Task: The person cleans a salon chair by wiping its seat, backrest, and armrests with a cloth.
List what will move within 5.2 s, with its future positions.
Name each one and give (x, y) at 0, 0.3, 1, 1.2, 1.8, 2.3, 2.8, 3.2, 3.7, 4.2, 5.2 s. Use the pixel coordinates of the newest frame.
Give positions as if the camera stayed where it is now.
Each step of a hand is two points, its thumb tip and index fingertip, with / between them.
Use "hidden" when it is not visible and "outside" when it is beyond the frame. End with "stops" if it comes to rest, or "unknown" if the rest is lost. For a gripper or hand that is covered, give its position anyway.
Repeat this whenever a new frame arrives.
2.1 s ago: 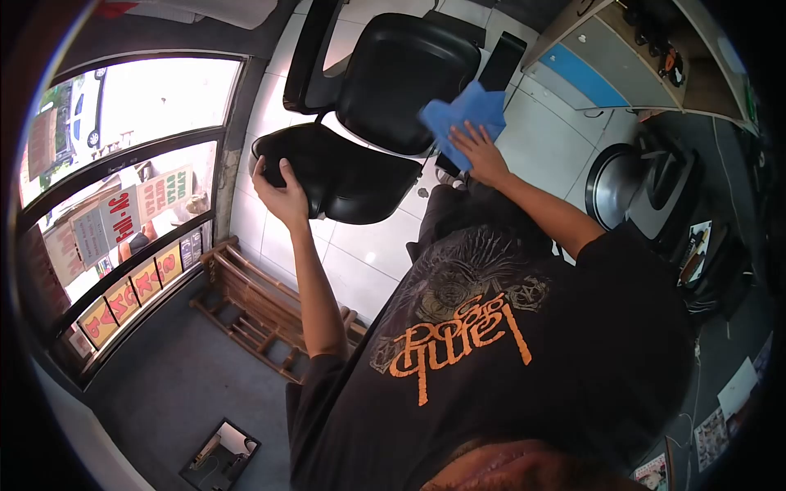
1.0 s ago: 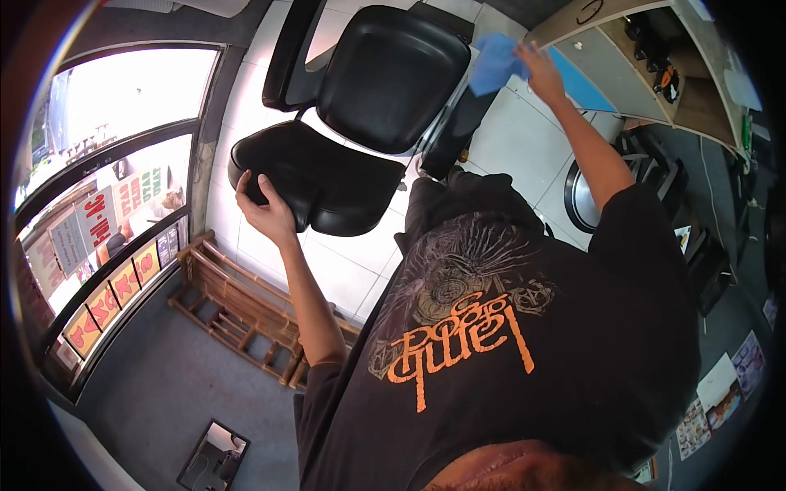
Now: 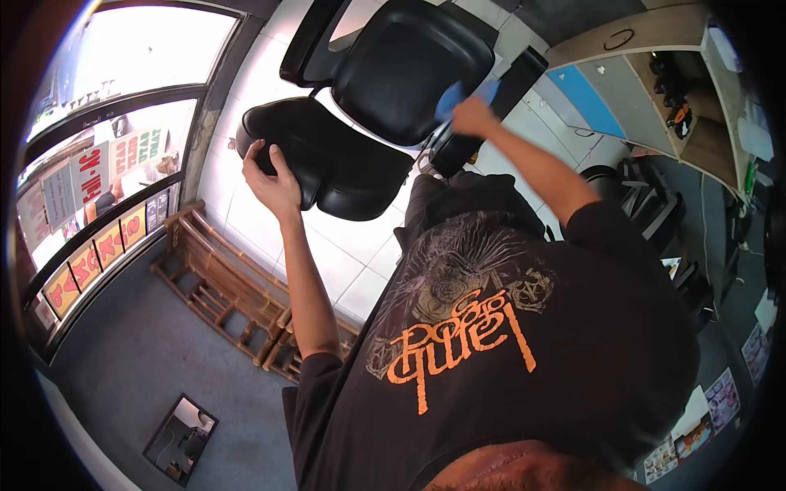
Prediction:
blue cleaning cloth: (463, 98) (446, 140) (496, 108) (516, 100) (480, 103) (437, 117) (563, 23) (476, 118) (529, 78) (498, 93) (500, 76)
right hand: (458, 124)/(462, 120) (476, 170)/(449, 162) (490, 134)/(496, 125) (541, 93)/(529, 89) (456, 138)/(454, 124) (461, 102)/(455, 106) (544, 52)/(548, 32) (459, 155)/(453, 135) (545, 47)/(545, 53) (469, 132)/(464, 114) (474, 103)/(478, 100)

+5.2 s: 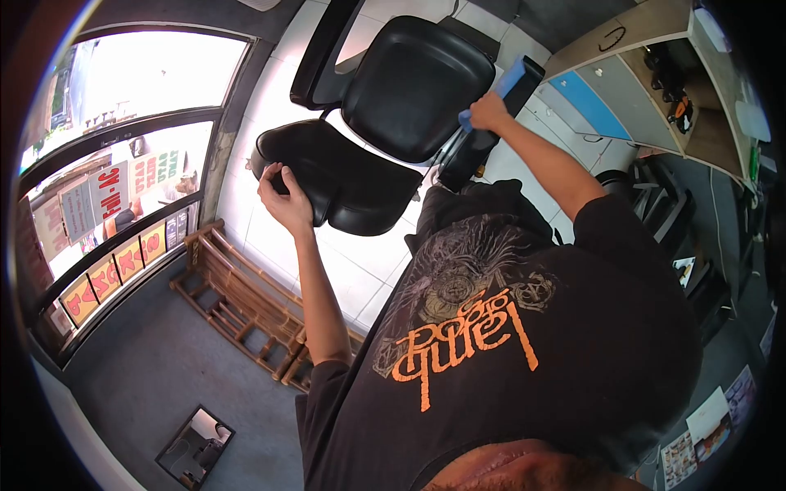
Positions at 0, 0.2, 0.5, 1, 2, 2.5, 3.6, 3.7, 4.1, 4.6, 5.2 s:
blue cleaning cloth: (499, 90) (465, 124) (447, 146) (499, 56) (548, 68) (495, 115) (503, 101) (491, 125) (544, 93) (464, 95) (508, 49)
right hand: (476, 118)/(480, 115) (453, 155)/(456, 149) (445, 171)/(443, 169) (497, 82)/(501, 78) (564, 49)/(562, 53) (470, 151)/(465, 135) (489, 140)/(488, 128) (480, 160)/(481, 152) (562, 77)/(552, 95) (464, 140)/(469, 133) (501, 65)/(509, 61)

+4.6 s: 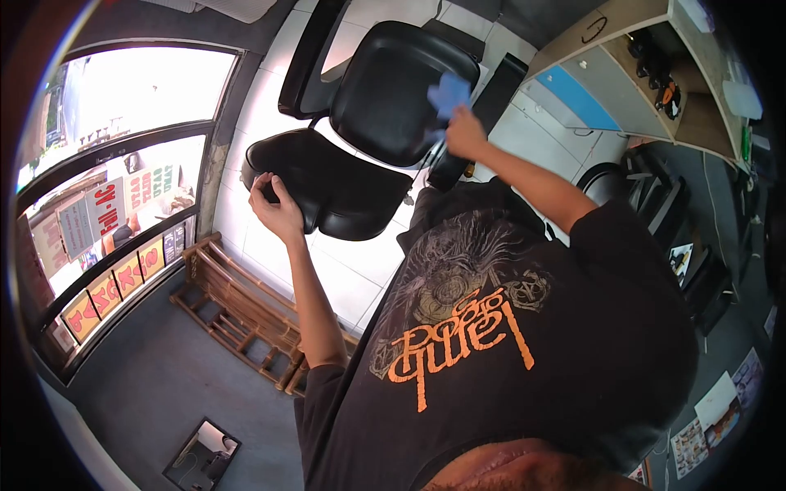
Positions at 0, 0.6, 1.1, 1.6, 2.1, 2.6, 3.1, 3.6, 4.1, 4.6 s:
blue cleaning cloth: (448, 96) (489, 47) (432, 146) (501, 55) (441, 180) (517, 80) (442, 221) (517, 108) (446, 199) (489, 112)
right hand: (451, 141)/(455, 134) (483, 64)/(492, 59) (421, 172)/(431, 166) (508, 82)/(507, 66) (457, 179)/(465, 182) (498, 98)/(505, 86) (451, 212)/(461, 216) (518, 105)/(510, 108) (476, 184)/(460, 198) (462, 134)/(467, 117)

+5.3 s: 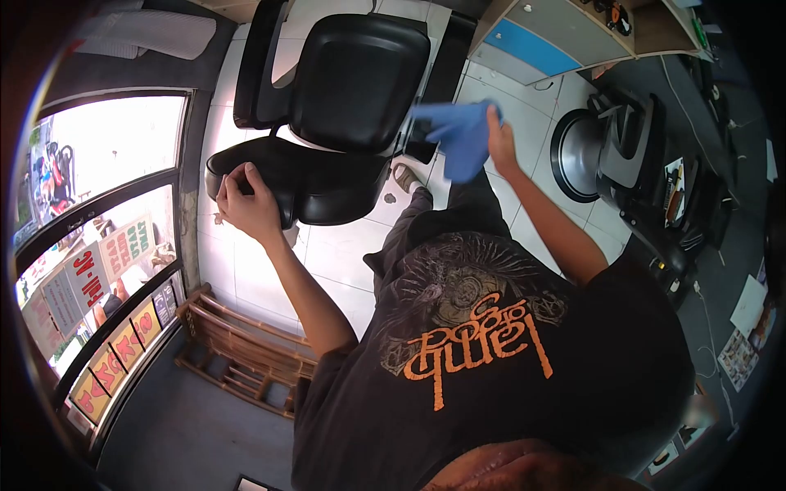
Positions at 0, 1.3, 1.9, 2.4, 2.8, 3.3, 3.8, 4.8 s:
blue cleaning cloth: (462, 135) (440, 174) (449, 73) (451, 85) (455, 76) (451, 88) (446, 74) (457, 14)
right hand: (488, 108)/(474, 124) (431, 154)/(442, 158) (456, 53)/(459, 31) (469, 83)/(456, 73) (471, 74)/(456, 72) (432, 69)/(428, 56) (437, 72)/(425, 61) (450, 25)/(444, 17)

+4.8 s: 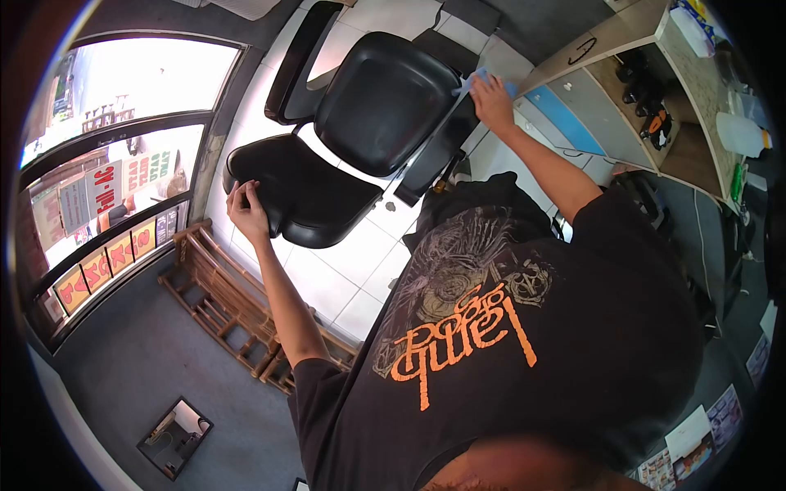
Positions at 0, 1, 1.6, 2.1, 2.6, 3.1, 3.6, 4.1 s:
blue cleaning cloth: (481, 82) (483, 90) (404, 218) (410, 244) (484, 150) (421, 183) (480, 92) (380, 200)
right hand: (470, 92)/(468, 82) (459, 104)/(457, 94) (401, 193)/(402, 197) (413, 232)/(410, 231) (484, 137)/(493, 127) (391, 200)/(388, 195) (464, 93)/(463, 85) (385, 194)/(382, 186)

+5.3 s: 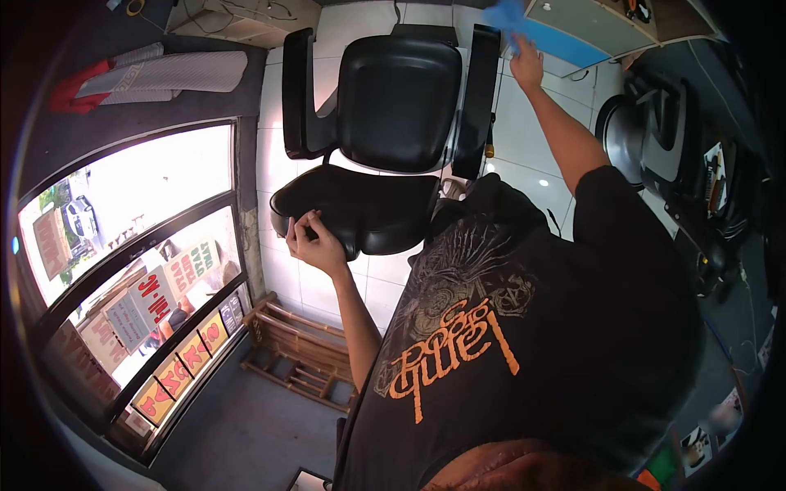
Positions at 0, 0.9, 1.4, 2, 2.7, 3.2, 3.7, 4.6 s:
blue cleaning cloth: (507, 21) (505, 54) (459, 131) (333, 210) (380, 242) (285, 256) (263, 229) hidden
left hand: (311, 214)/(316, 214) (311, 214)/(316, 214) (309, 215)/(311, 213) (289, 245)/(293, 241) (304, 247)/(305, 236) (381, 310)/(380, 315) (379, 282)/(378, 281) (372, 284)/(373, 284)
right hand: (515, 54)/(512, 32) (505, 50)/(505, 41) (468, 148)/(460, 133) (323, 204)/(319, 208) (377, 241)/(381, 227) (301, 269)/(279, 257) (266, 237)/(264, 220) (288, 192)/(313, 182)

